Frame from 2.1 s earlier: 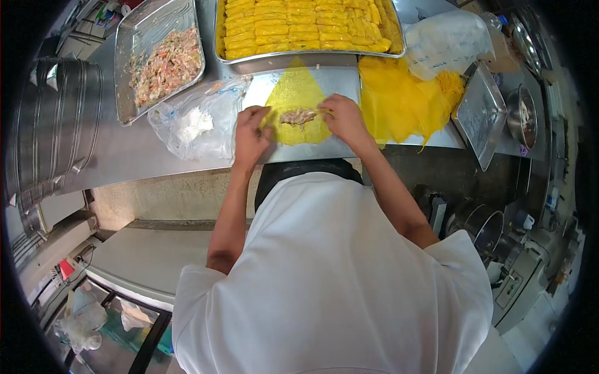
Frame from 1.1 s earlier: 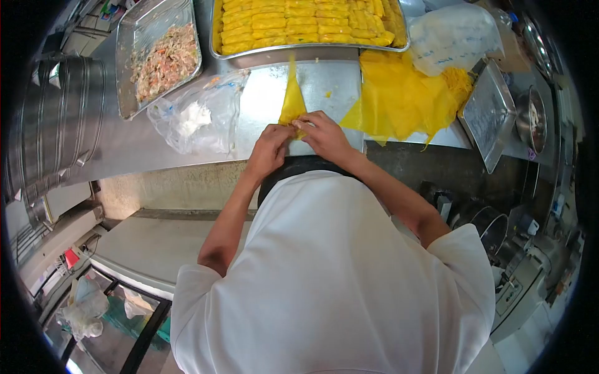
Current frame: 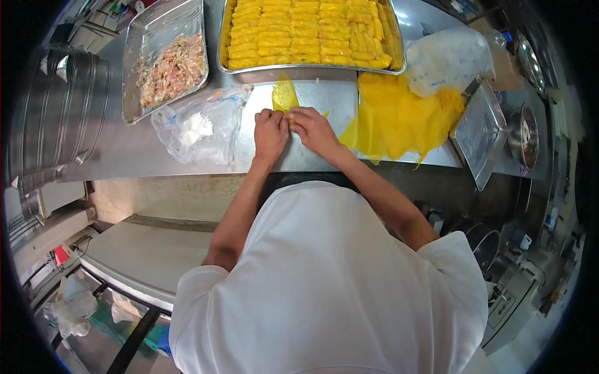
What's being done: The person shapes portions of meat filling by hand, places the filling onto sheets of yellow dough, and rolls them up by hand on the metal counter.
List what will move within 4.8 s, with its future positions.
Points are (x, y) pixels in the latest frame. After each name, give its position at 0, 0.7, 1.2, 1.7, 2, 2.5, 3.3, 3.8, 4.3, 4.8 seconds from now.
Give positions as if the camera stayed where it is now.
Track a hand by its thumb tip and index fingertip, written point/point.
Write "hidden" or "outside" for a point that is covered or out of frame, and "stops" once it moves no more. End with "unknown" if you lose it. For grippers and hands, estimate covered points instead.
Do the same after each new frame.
yellow dough sheet (spring roll wrapper): (285, 103) (286, 104) (286, 98) (288, 111) (289, 110) (291, 118) (299, 118) stops
left hand: (283, 117)/(281, 114) (291, 122)/(289, 109) (288, 109)/(286, 99) (291, 121)/(284, 101) (291, 122)/(285, 103) (245, 94)/(235, 76) (198, 121)/(192, 111) (221, 124)/(203, 107) (300, 103)/(301, 88) (302, 97)/(304, 82)
right hand: (295, 121)/(290, 114) (298, 116)/(293, 109) (293, 106)/(290, 97) (298, 118)/(294, 103) (299, 117)/(295, 100) (301, 127)/(296, 113) (309, 128)/(303, 113) (311, 124)/(304, 115) stops

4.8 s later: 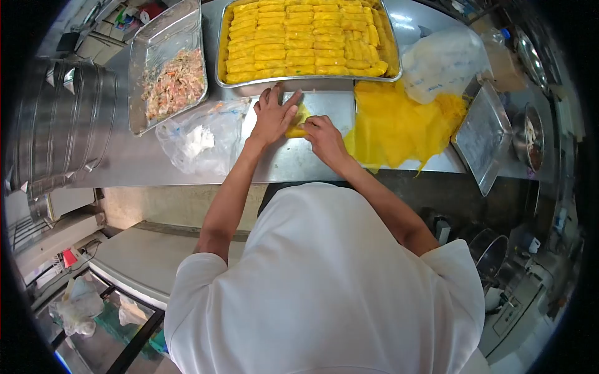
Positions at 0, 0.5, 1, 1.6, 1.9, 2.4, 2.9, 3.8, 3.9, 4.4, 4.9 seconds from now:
yellow dough sheet (spring roll wrapper): (297, 129) (301, 116) (301, 100) (368, 35) (352, 33) hidden hidden hidden hidden hidden hidden
yellow dough sheet (spring roll wrapper): hidden hidden hidden hidden hidden (376, 132) (387, 106) (364, 105) (345, 99) (318, 124) (337, 127)
left hand: (298, 109)/(300, 93) (297, 117)/(297, 108) (302, 106)/(299, 90) (306, 119)/(303, 105) (306, 120)/(303, 106) (306, 118)/(304, 106) (312, 112)/(314, 103) (346, 87)/(342, 90) (328, 82)/(325, 84) (322, 135)/(325, 124) (323, 111)/(321, 91)
right hand: (312, 134)/(303, 126) (306, 121)/(302, 112) (308, 107)/(307, 94) (365, 34)/(373, 29) (356, 29)/(368, 24) (361, 87)/(366, 75) (410, 97)/(405, 99) (396, 105)/(402, 102) (409, 107)/(420, 105) (334, 119)/(339, 95) (355, 109)/(355, 102)

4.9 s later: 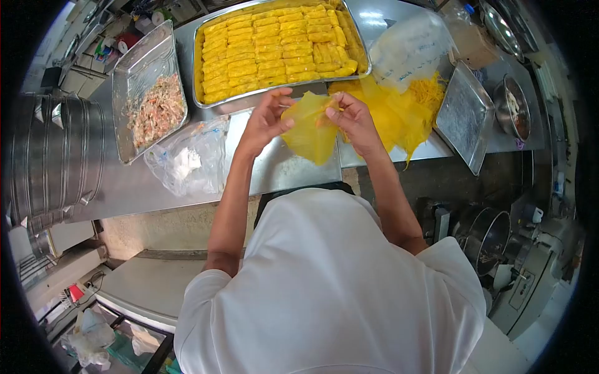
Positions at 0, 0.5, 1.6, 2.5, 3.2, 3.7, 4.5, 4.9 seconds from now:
yellow dough sheet (spring roll wrapper): (310, 129) (302, 139) (280, 129) (272, 128) (255, 127) (244, 130) (252, 110) (268, 141)
thin strip of yellow dough: hidden hidden hidden hidden (325, 102) (433, 92) hidden hidden
left hand: (295, 116)/(292, 97) (296, 130)/(298, 120) (266, 100)/(270, 100) (265, 100)/(264, 94) (229, 93)/(230, 88) (223, 98)/(227, 92) (225, 107)/(225, 104) (234, 164)/(244, 149)
right hand: (325, 110)/(325, 103) (315, 122)/(314, 110) (358, 83)/(357, 82) (312, 96)/(309, 92) (356, 83)/(354, 84) (443, 69)/(444, 67) (285, 108)/(283, 101) (294, 159)/(290, 149)

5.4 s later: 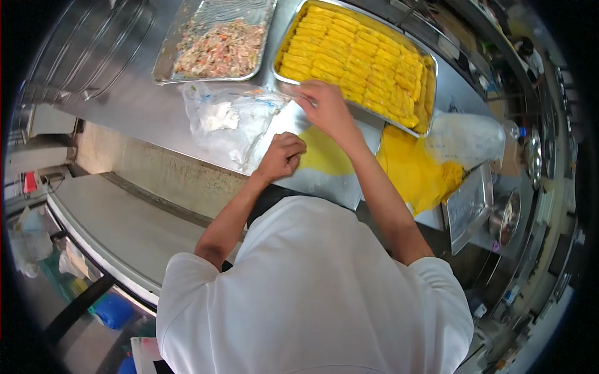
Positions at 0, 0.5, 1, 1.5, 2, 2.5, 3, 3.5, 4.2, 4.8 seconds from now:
portion of meat filling: hidden hidden (242, 69) (316, 107) (323, 152) stops
left hand: (296, 155)/(304, 150) (292, 153)/(297, 149) (292, 155)/(301, 151) (294, 154)/(302, 150) (319, 150)/(323, 139) (312, 147)/(324, 137) (301, 129)/(306, 123) (230, 63)/(232, 53) (315, 150)/(318, 140) (317, 153)/(323, 139)
right hand: (297, 98)/(295, 88) (252, 49)/(253, 46) (238, 72)/(236, 65) (323, 103)/(314, 99) (327, 147)/(327, 142) (323, 154)/(327, 145) (326, 155)/(329, 141) (334, 160)/(333, 140) (336, 154)/(338, 144) (331, 155)/(331, 144)

